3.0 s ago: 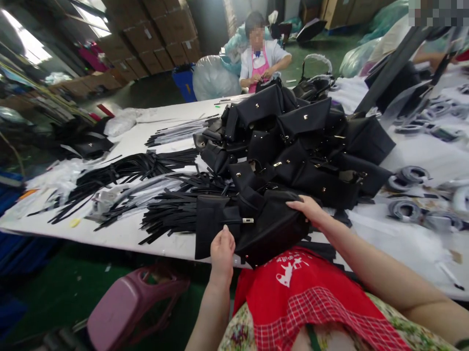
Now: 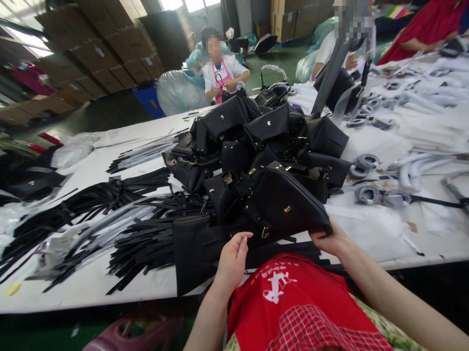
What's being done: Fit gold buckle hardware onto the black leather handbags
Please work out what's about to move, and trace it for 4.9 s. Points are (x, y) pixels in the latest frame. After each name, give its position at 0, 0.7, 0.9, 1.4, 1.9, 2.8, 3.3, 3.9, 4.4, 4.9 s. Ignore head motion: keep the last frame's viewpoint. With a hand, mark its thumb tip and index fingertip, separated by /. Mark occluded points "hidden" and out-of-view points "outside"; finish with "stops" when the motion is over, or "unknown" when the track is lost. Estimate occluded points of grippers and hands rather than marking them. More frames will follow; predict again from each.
black leather handbag: (284, 205) (292, 199) (291, 200) (292, 205) (290, 225) stops
left hand: (247, 238)/(253, 237) (248, 242)/(254, 242) (251, 240)/(256, 241) (266, 222)/(268, 232) (272, 231)/(263, 237) (283, 261)/(276, 259) (279, 252)/(279, 252) (276, 259)/(278, 285) (282, 274)/(275, 290) (272, 274)/(272, 265)
right hand: (314, 221)/(322, 221) (320, 217)/(328, 217) (320, 216)/(327, 216) (322, 222)/(329, 223) (349, 194)/(348, 200) (289, 249)/(276, 244) (286, 251)/(276, 251) (285, 249)/(275, 246) (283, 259)/(272, 248) (278, 257)/(267, 253)

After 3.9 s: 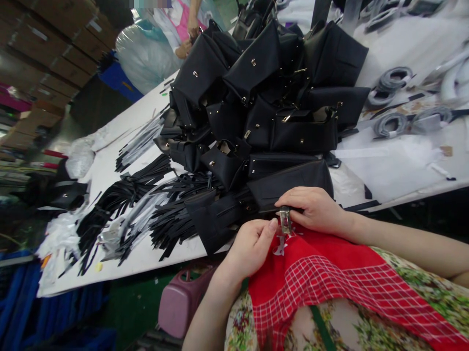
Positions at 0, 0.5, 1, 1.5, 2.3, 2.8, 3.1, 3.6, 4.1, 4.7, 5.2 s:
black leather handbag: (290, 183) (288, 183) (287, 186) (288, 187) (289, 187) (286, 194) (280, 189) (268, 146) (261, 119) stops
black leather handbag: (303, 132) (303, 132) (303, 132) (303, 132) (303, 132) (303, 132) (303, 132) (303, 132) (286, 135) (317, 128) (352, 102)
left hand: (276, 221)/(282, 242) (284, 233)/(279, 247) (273, 235)/(272, 226) (266, 235)/(269, 225) (268, 226)/(272, 227) (240, 208)/(239, 211) (238, 215)/(235, 220) (222, 219)/(229, 227) (229, 218)/(233, 217) (253, 207)/(259, 205) (251, 208)/(253, 207)
right hand: (287, 209)/(276, 208) (285, 218)/(272, 211) (280, 218)/(269, 216) (280, 220)/(272, 220) (280, 233)/(273, 231) (281, 230)/(268, 224) (284, 187)/(276, 191) unknown

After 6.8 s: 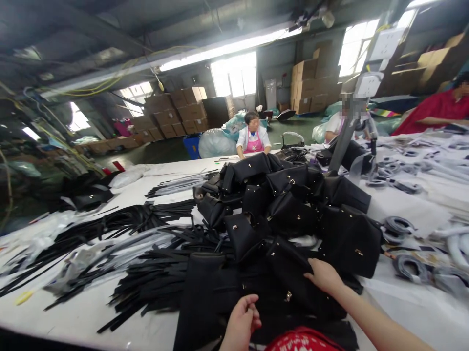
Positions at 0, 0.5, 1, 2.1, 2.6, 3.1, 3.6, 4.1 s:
black leather handbag: (304, 281) (363, 298) (344, 320) (339, 318) (331, 307) (325, 298) (320, 291) (326, 290)
left hand: (259, 307)/(256, 301) (251, 297)/(252, 293) (275, 302)/(282, 297) (267, 295)/(261, 308) (262, 271)/(263, 265) (253, 250)/(253, 257) (246, 282)/(248, 281) (250, 292)/(252, 290)
right hand: (308, 275)/(307, 269) (347, 261)/(341, 263) (329, 289)/(327, 292) (327, 289)/(321, 291) unknown

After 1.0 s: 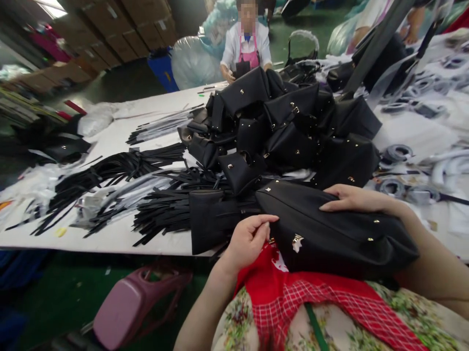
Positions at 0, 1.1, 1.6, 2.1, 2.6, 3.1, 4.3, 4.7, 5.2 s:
black leather handbag: (333, 232) (328, 233) (320, 223) (314, 216) (310, 211) (313, 210) (302, 183) (292, 193) (298, 187)
left hand: (269, 223)/(276, 219) (263, 222)/(257, 231) (257, 201)/(258, 196) (248, 183)/(247, 189) (242, 210)/(243, 209) (246, 216)/(247, 214) (273, 214)/(265, 203) (282, 209)/(280, 203) (271, 201)/(268, 206)

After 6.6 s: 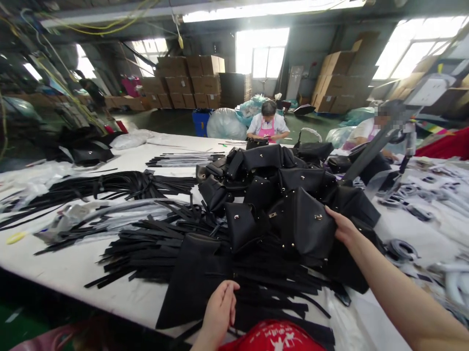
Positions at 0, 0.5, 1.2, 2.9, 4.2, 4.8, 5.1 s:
black leather handbag: (308, 226) (324, 278) (289, 293) (326, 155) stops
black leather handbag: (244, 225) (244, 225) (244, 225) (244, 225) (307, 328) (316, 331) (318, 329)
left hand: (234, 282)/(239, 291) (251, 284)/(253, 292) (247, 277)/(246, 285) (222, 288)/(225, 286) (259, 287)/(264, 286) outside/(287, 335) (280, 336)/(287, 335)
right hand: (320, 210)/(316, 214) (326, 247)/(323, 251) (288, 341)/(287, 348) (291, 180)/(296, 174) (293, 320)/(295, 329) (299, 312)/(299, 319) (301, 311)/(300, 317)

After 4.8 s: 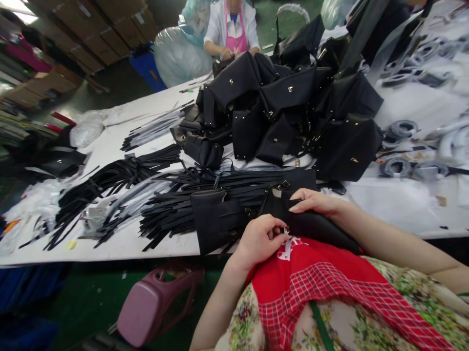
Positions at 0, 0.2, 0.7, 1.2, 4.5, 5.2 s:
black leather handbag: (308, 219) (309, 217) (313, 217) (311, 219) (317, 208) (315, 213)
left hand: (288, 237)/(286, 229) (279, 232)/(286, 229) (280, 234)/(291, 234) (290, 238)/(282, 238) (265, 211)/(260, 214) (304, 222)/(309, 227)
right hand: (292, 212)/(294, 217) (293, 211)/(294, 215) (294, 214)/(293, 215) (292, 208)/(289, 207) (317, 174)/(311, 178) (304, 175)/(297, 178)

